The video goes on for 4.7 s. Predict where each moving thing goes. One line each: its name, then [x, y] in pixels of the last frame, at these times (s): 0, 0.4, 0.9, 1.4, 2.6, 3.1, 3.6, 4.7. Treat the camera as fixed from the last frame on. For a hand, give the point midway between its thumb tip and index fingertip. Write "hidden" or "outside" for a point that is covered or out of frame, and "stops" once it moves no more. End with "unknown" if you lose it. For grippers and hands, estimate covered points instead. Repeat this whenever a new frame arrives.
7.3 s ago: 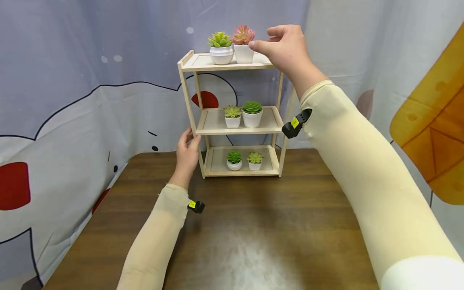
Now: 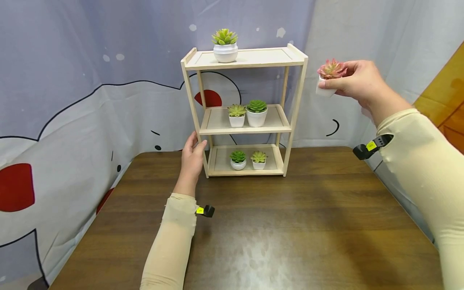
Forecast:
pink succulent in square white pot: [329, 78] [327, 92] [323, 107] [318, 119] [307, 150] [307, 159] [306, 165] [307, 170]
right hand: [318, 83] [316, 95] [313, 111] [310, 123] [300, 150] [301, 160] [299, 165] [300, 171]

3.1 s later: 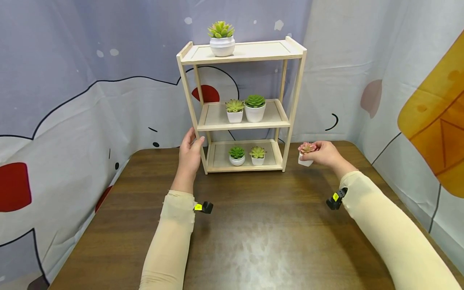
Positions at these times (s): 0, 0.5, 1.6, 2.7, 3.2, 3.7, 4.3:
pink succulent in square white pot: [306, 155] [305, 161] [306, 166] stops
right hand: [300, 155] [298, 161] [299, 167] [299, 168] [298, 164] [296, 150] [288, 134]

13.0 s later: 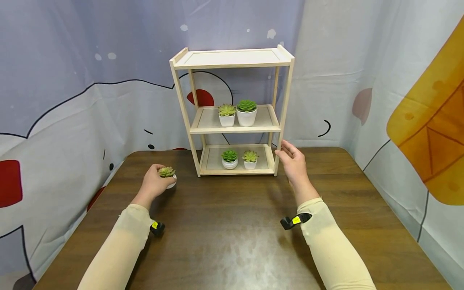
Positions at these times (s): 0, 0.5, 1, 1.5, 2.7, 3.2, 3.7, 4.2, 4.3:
left hand: [169, 172] [168, 173] [168, 174] [167, 176] [169, 174] [169, 152] [176, 140] [182, 139] [183, 140]

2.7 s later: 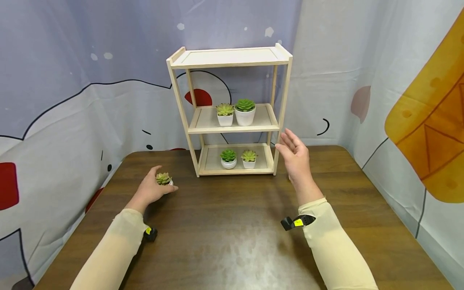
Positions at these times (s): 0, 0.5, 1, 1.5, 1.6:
left hand: [168, 174] [167, 152] [175, 141] [180, 140] [181, 140]
right hand: [278, 137] [271, 132] [254, 107] [244, 98] [243, 99]

